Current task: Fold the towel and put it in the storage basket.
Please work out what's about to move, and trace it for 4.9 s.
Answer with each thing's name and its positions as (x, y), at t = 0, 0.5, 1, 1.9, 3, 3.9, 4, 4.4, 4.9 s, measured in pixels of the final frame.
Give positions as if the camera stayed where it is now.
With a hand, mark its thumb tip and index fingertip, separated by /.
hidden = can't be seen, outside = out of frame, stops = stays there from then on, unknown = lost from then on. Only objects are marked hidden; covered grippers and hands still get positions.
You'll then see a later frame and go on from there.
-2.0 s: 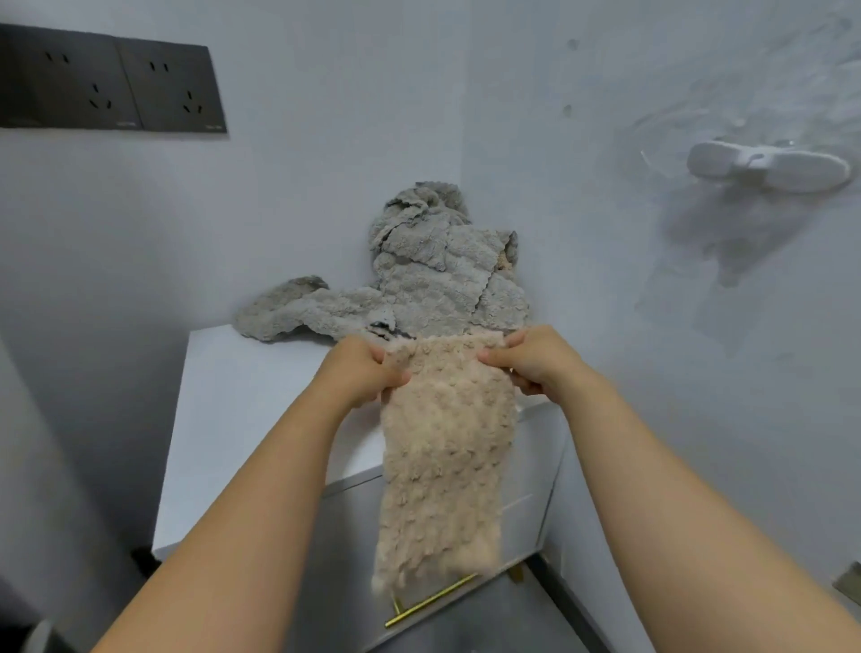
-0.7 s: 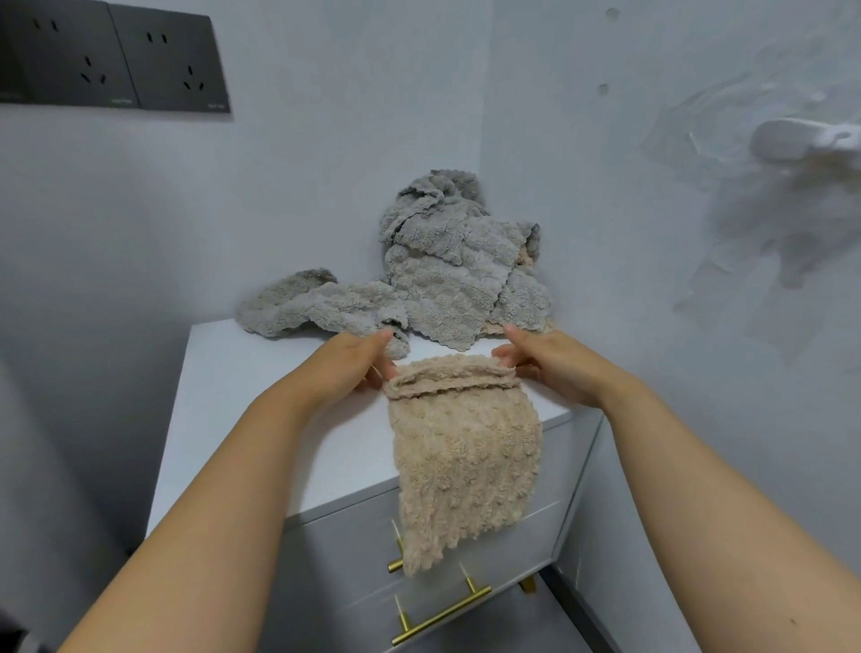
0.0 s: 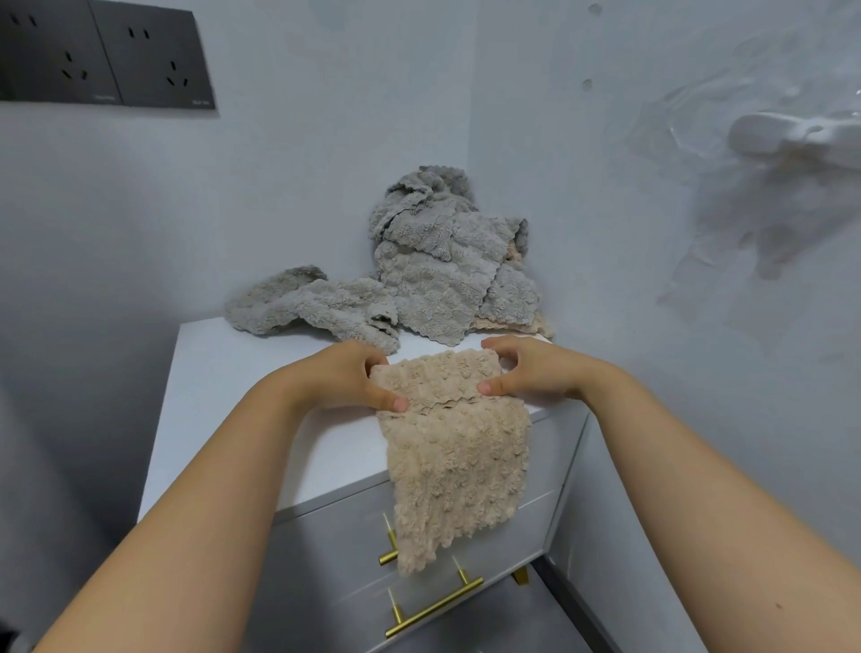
beige textured towel: (455, 447) (451, 430) (448, 403) (450, 417) (448, 368) (456, 395) (471, 393) (643, 424) outside
left hand: (410, 408)/(385, 391) (400, 381)/(386, 371) (390, 365)/(381, 353) (417, 398)/(401, 382) (400, 375)/(403, 348) (443, 396)/(405, 372) (453, 390)/(417, 372) (589, 439)/(553, 414) outside
right hand: (472, 381)/(480, 349) (473, 377)/(485, 367) (488, 367)/(483, 350) (472, 385)/(476, 356) (497, 374)/(496, 350) (481, 399)/(497, 391) (487, 401)/(503, 388) (658, 394)/(658, 385) outside

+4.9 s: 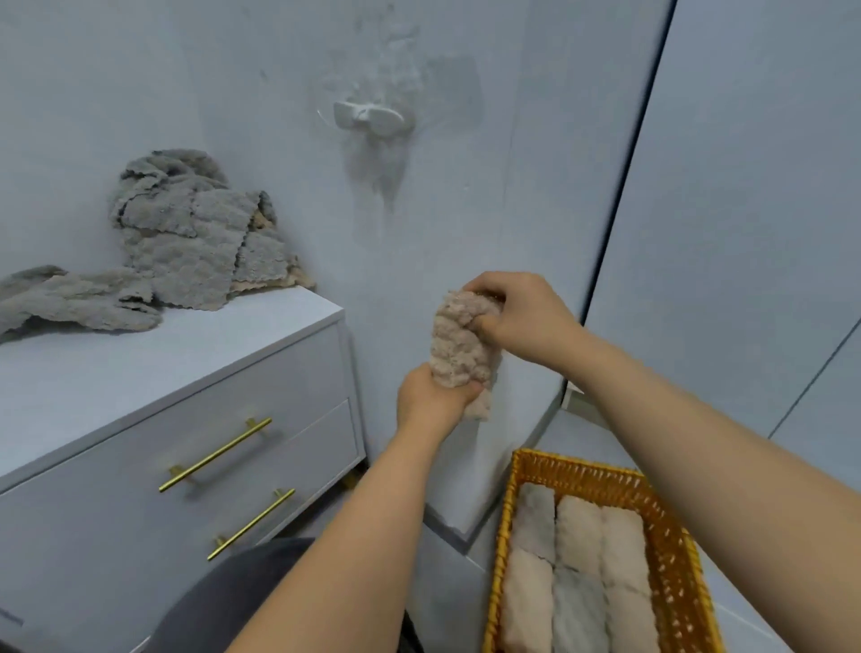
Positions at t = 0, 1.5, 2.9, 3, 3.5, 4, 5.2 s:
beige textured towel: (464, 347) (569, 501) (534, 520) (535, 519) (534, 511) (534, 511) hidden
left hand: (480, 381)/(469, 374) (514, 510)/(500, 505) (502, 532)/(506, 533) (505, 529)/(507, 533) (510, 511)/(516, 518) (515, 421)/(514, 397) (175, 352)/(153, 319)
right hand: (475, 320)/(455, 302) (569, 478)/(581, 484) (512, 518)/(522, 492) (512, 515)/(520, 489) (538, 489)/(546, 465) (574, 402)/(572, 376) (226, 314)/(243, 287)

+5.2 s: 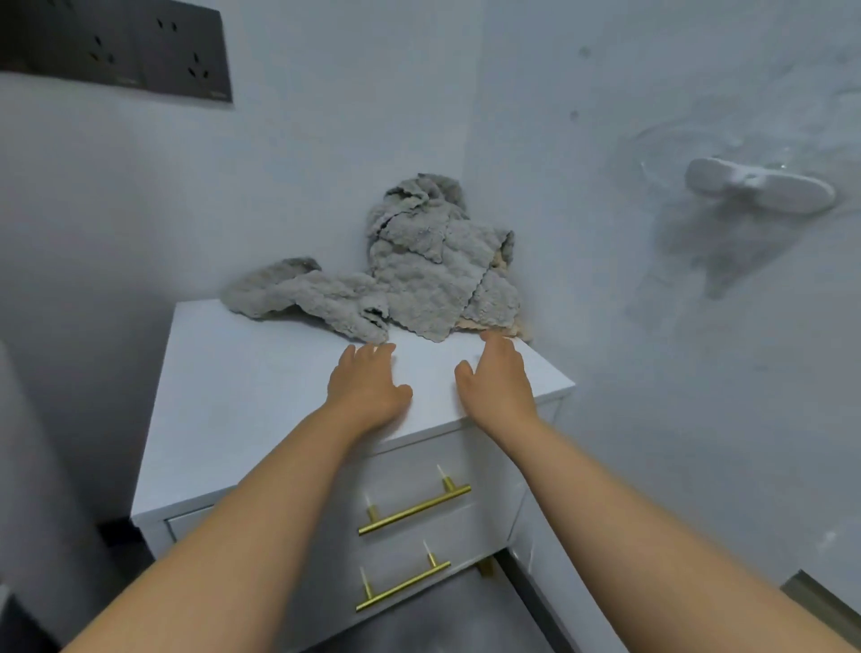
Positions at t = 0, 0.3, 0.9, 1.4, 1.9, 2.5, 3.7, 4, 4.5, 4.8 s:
gray textured towel: (309, 296) (309, 296) (327, 309) (341, 320) (345, 324) (447, 367) (494, 486) (464, 435) (408, 417) (421, 370)
left hand: (405, 382)/(390, 338) (388, 355)/(388, 328) (366, 346)/(367, 358) (394, 343)/(371, 357) (388, 340)/(378, 359) (439, 336)/(478, 331) (408, 428)/(385, 427) (384, 361)/(367, 370) (298, 320)/(313, 330) (312, 278)/(327, 293)
right hand: (465, 358)/(483, 331) (449, 352)/(467, 340) (454, 358)/(461, 334) (472, 361)/(473, 346) (488, 360)/(493, 336) (499, 315)/(473, 339) (588, 323)/(584, 326) (526, 337)/(535, 345) (523, 320)/(527, 328) (512, 279)/(502, 285)

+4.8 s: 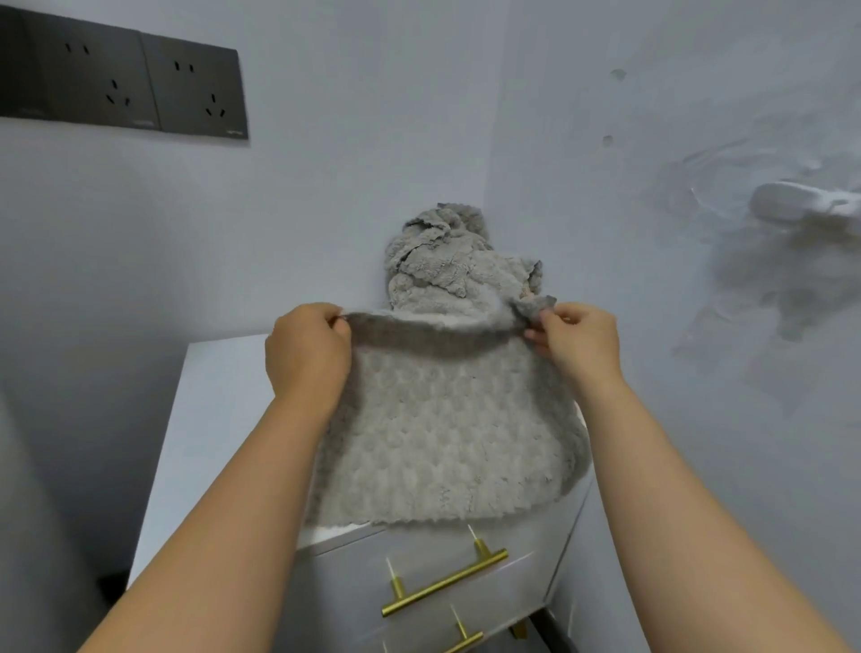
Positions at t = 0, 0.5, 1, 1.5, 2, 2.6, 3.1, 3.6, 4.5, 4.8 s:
gray textured towel: (447, 417) (460, 428) (467, 455) (461, 450) (458, 469) (497, 521) (556, 462) (526, 517) (523, 509) (517, 485)
left hand: (328, 319)/(345, 334) (361, 346)/(368, 351) (357, 444)/(363, 443) (428, 473)/(432, 397) (438, 495)/(433, 401) (513, 367)/(515, 376) (533, 406)/(523, 374) (531, 393)/(532, 390) (501, 432)/(503, 388) (471, 369)/(474, 373)
right hand: (544, 314)/(535, 322) (584, 356)/(572, 352) (627, 437)/(599, 436) (588, 426)/(590, 452) (566, 419)/(574, 419) (561, 436)/(568, 426) (586, 379)/(599, 381) (562, 375)/(573, 366) (566, 393)/(594, 393) (579, 370)/(600, 360)

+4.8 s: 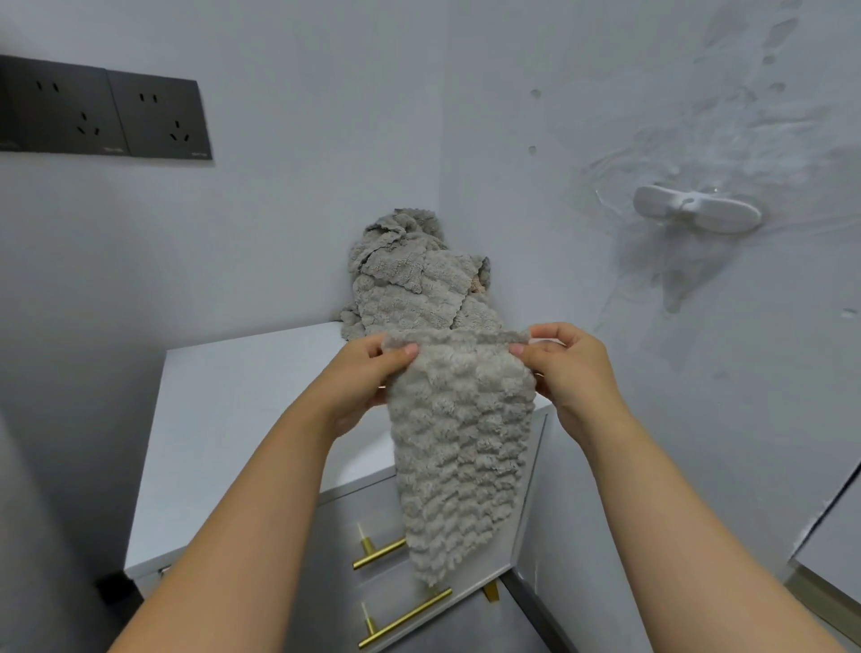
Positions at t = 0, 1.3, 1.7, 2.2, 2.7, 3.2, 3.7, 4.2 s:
gray textured towel: (460, 447) (409, 458) (411, 460) (411, 471) (411, 475) (405, 464) (408, 430) (408, 434)
left hand: (418, 353)/(422, 357) (369, 391)/(341, 390) (351, 397)/(340, 389) (347, 382)/(354, 399) (367, 418)/(357, 395) (362, 403)/(346, 393) (355, 391)/(354, 363) (334, 376)/(352, 383)
right hand: (508, 347)/(523, 338) (416, 370)/(437, 374) (435, 387)/(460, 374) (452, 372)/(447, 386) (426, 403)/(436, 385) (438, 403)/(432, 386) (433, 386)/(436, 377) (454, 368)/(439, 369)

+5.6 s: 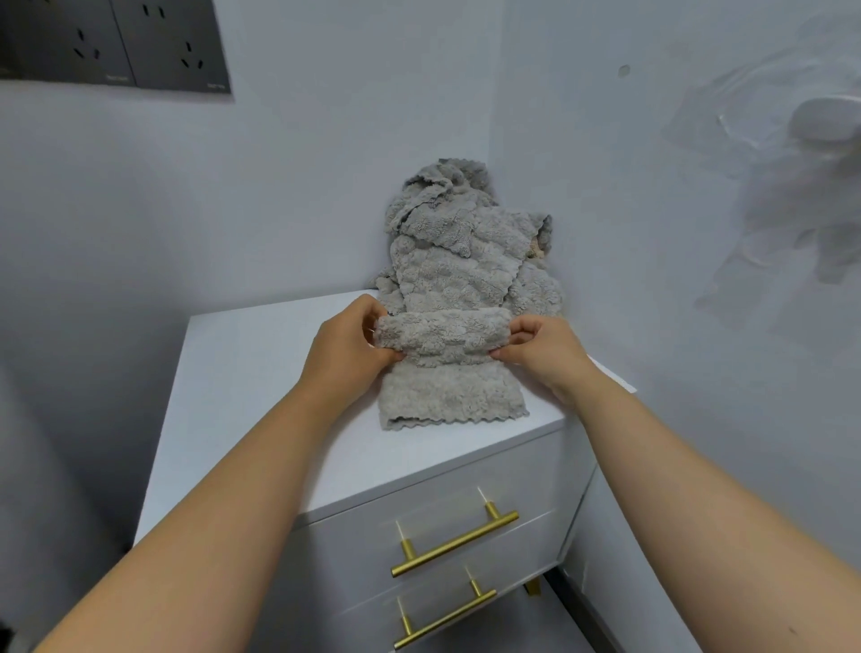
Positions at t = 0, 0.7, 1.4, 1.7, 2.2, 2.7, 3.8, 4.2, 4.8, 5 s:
gray textured towel: (448, 366) (450, 393) (455, 409) (510, 379) (772, 440) outside outside outside outside outside
left hand: (402, 356)/(388, 331) (415, 331)/(414, 348) (442, 424)/(421, 400) (514, 412)/(492, 375) (808, 523)/(764, 469) outside outside outside outside outside
right hand: (489, 359)/(492, 341) (502, 346)/(504, 358) (479, 406)/(500, 391) (522, 367)/(542, 349) (810, 342)/(822, 325) outside outside outside outside outside

